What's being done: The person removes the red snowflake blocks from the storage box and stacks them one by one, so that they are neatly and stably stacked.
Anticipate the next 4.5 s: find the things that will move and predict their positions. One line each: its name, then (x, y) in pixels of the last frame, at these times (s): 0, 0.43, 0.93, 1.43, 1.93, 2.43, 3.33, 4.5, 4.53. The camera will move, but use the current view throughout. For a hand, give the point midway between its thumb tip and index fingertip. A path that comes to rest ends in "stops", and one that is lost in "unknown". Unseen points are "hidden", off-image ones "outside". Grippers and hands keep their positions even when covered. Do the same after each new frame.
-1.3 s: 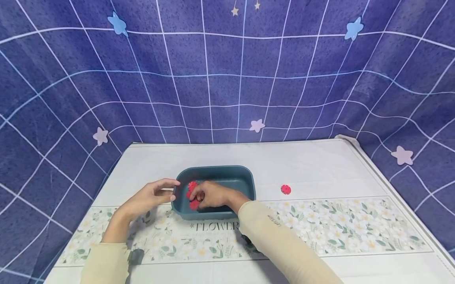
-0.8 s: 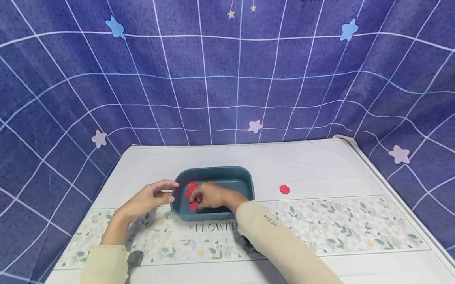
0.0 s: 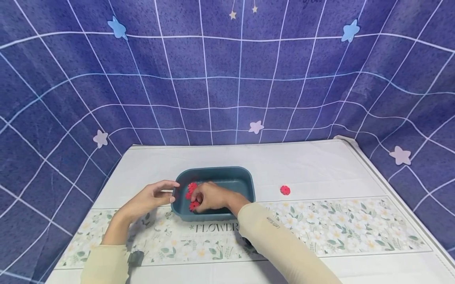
red snowflake block: (194, 205) (194, 202) (200, 192) (220, 182) (237, 176) (250, 175) (277, 183) (285, 188) (285, 188)
right hand: (189, 207) (190, 203) (195, 194) (215, 184) (233, 177) (247, 177) (273, 186) (282, 191) (282, 190)

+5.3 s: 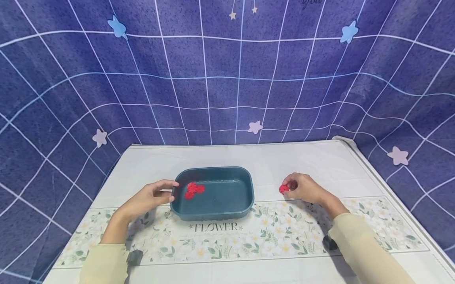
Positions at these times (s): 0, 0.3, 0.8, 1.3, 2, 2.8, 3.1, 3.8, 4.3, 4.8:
right hand: (280, 190) (278, 184) (245, 163) (211, 165) (194, 175) (189, 189) (188, 190) (189, 192) (187, 193) (190, 188)

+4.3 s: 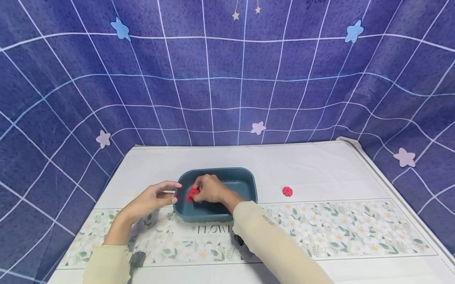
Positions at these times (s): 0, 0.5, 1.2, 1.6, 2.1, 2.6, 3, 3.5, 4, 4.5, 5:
red snowflake block: (195, 190) (197, 187) (212, 181) (222, 178) (236, 175) (254, 173) (268, 177) (283, 184) (289, 189) stops
right hand: (190, 194) (192, 189) (208, 184) (219, 180) (234, 177) (251, 176) (265, 179) (280, 187) (286, 191) stops

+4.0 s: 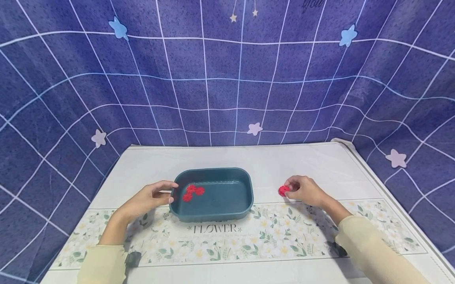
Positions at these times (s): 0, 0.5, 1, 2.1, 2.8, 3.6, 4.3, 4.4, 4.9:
right hand: (281, 191) (280, 192) (280, 192) (237, 165) (206, 172) (196, 188) (195, 191) stops

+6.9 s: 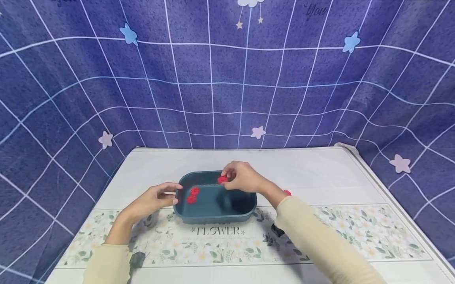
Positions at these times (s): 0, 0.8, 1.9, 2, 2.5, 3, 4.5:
red snowflake block: (223, 180) (251, 180) (288, 191) stops
right hand: (219, 182) (247, 181) (284, 194) (284, 194) (283, 194) (282, 195) (230, 164)

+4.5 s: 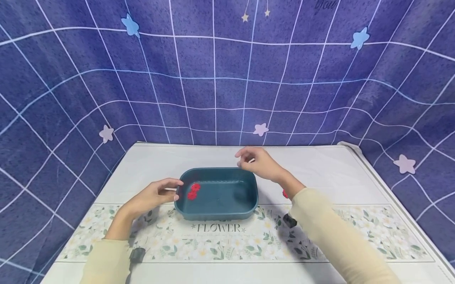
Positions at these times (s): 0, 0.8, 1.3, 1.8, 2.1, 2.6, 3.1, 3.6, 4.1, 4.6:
red snowflake block: (192, 196) (192, 196) (192, 196) (192, 196) (192, 196) (191, 197) (192, 196) (196, 191) (206, 179) (216, 176)
right hand: (233, 162) (196, 181) (192, 188) (189, 195) (188, 197) (187, 198) (188, 198) (192, 193) (203, 181) (214, 178)

